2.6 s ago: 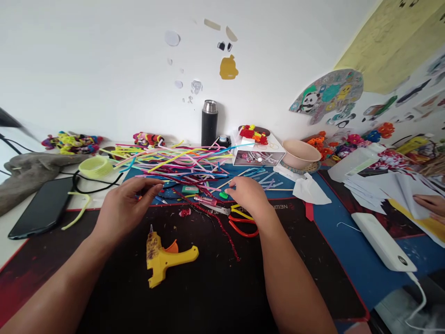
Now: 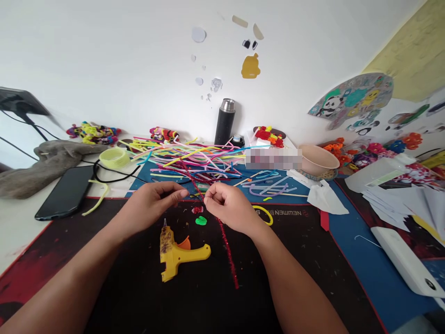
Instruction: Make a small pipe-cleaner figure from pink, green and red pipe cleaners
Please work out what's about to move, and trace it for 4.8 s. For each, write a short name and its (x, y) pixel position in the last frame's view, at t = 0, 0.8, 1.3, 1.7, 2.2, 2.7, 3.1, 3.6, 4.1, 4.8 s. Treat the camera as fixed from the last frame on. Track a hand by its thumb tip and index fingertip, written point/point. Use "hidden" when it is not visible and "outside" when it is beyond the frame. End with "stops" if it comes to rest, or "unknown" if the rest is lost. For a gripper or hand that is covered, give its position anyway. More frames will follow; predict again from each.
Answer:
yellow hot glue gun: (177, 254) (173, 257) (168, 252) (208, 187) (210, 178) (210, 181) stops
sparkly red pipe cleaner: (220, 225) (57, 275) (99, 278) (110, 265) (150, 246) (156, 248) stops
left hand: (188, 191)/(186, 196) (135, 157)/(134, 163) (147, 164)/(154, 172) (153, 163)/(156, 176) (180, 179)/(177, 192) (185, 180)/(178, 194) stops
right hand: (206, 203)/(207, 206) (166, 278)/(174, 245) (168, 269)/(169, 257) (204, 190)/(195, 195) (203, 178)/(194, 195) (202, 179)/(195, 200) (202, 180)/(197, 202) (202, 180)/(199, 203) stops

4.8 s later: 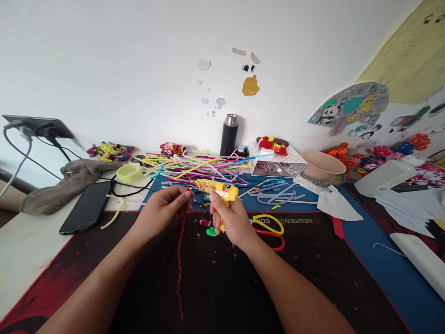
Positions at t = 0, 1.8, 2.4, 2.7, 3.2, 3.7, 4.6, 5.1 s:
yellow hot glue gun: (219, 191) (216, 194) (182, 242) (174, 256) (173, 268) stops
sparkly red pipe cleaner: (179, 254) (170, 228) (150, 253) (156, 257) (188, 253) (197, 262) (236, 222) (230, 229)
small green pipe-cleaner piece: (211, 232) (211, 232) hidden hidden hidden hidden (213, 233) (186, 190)
left hand: (197, 191)/(189, 205) (169, 178)/(167, 184) (149, 173)/(148, 181) (161, 178)/(163, 186) (189, 193)/(191, 201) (197, 205)/(199, 212) (212, 232)/(220, 232) (196, 193)/(187, 190)
right hand: (210, 191)/(211, 215) (205, 194)/(204, 215) (167, 260)/(189, 244) (165, 283)/(187, 257) (185, 220)/(186, 229) (192, 214)/(186, 230) (222, 187)/(221, 203) (211, 193)/(213, 209)

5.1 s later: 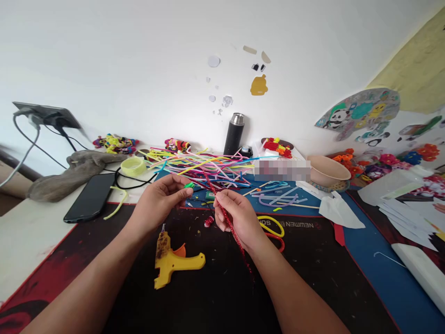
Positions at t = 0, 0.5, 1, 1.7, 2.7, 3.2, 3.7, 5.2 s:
sparkly red pipe cleaner: (232, 228) (220, 234) (220, 236) (219, 237) (217, 243) (210, 250) (226, 255) (233, 259)
small green pipe-cleaner piece: (189, 186) (187, 185) (187, 185) (191, 183) (191, 185) (192, 187) (199, 193) (198, 196)
left hand: (199, 190)/(190, 186) (194, 187)/(191, 181) (195, 187)/(191, 182) (190, 179)/(193, 181) (191, 182)/(190, 182) (194, 186)/(190, 184) (203, 194)/(196, 190) (199, 195)/(196, 192)
right hand: (215, 191)/(215, 207) (201, 203)/(206, 218) (201, 202)/(207, 218) (200, 204)/(205, 219) (197, 208)/(202, 222) (195, 207)/(198, 216) (195, 210)/(197, 216) (199, 207)/(195, 217)

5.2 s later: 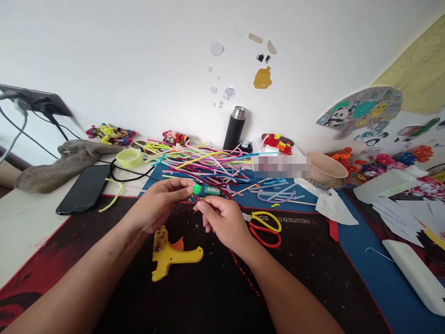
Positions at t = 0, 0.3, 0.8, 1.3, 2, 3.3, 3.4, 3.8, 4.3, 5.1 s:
left hand: (199, 189)/(195, 186) (197, 192)/(195, 189) (197, 195)/(198, 193) (200, 197)/(199, 193) (201, 197)/(201, 194) (204, 195)/(204, 187) (204, 195)/(202, 186) (200, 187)/(198, 181) (194, 190)/(187, 182) (210, 204)/(206, 192)
right hand: (198, 202)/(194, 211) (197, 202)/(194, 211) (197, 202)/(195, 211) (197, 202)/(195, 210) (199, 201)/(196, 210) (202, 202)/(195, 201) (201, 201)/(195, 201) (201, 200)/(200, 203) (203, 197)/(204, 201) (208, 200)/(202, 199)

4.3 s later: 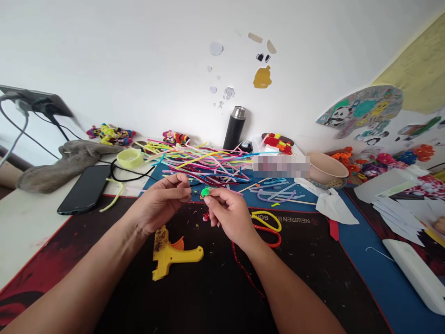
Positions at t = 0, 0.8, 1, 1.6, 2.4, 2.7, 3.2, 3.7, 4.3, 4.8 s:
sparkly red pipe cleaner: (234, 250) (239, 255) (239, 257) (249, 268) (253, 272) (253, 272) (254, 269) (255, 263) stops
small green pipe-cleaner piece: (205, 192) (203, 195) (202, 197) (195, 190) (200, 190) (198, 191) (198, 196) (198, 191) (198, 195) (198, 199)
left hand: (194, 190)/(187, 181) (210, 204)/(206, 192) (209, 201)/(210, 197) (201, 193)/(202, 185) (205, 200)/(203, 184) (201, 194)/(200, 190) (203, 199)/(199, 200) (204, 195)/(202, 186) (198, 197)/(201, 194) (201, 201)/(200, 199)

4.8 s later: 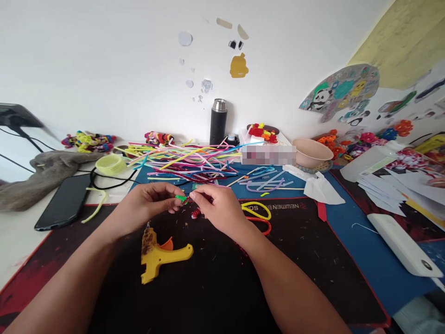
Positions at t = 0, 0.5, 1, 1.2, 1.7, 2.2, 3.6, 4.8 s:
sparkly red pipe cleaner: (243, 252) (235, 246) (216, 190) (217, 191) hidden hidden hidden hidden
small green pipe-cleaner piece: (181, 198) (180, 190) (184, 188) (185, 189) (188, 196) (187, 198) (182, 188) hidden
left hand: (183, 199)/(184, 198) (185, 193)/(181, 190) (187, 191)/(183, 188) (186, 192)/(186, 190) (186, 196)/(188, 195) (194, 200)/(190, 202) (188, 191)/(179, 188) (187, 198)/(191, 201)
right hand: (192, 194)/(191, 202) (189, 192)/(194, 209) (182, 204)/(188, 215) (181, 207)/(190, 216) (188, 203)/(192, 212) (191, 199)/(198, 207) (187, 192)/(186, 209) (194, 195)/(198, 204)

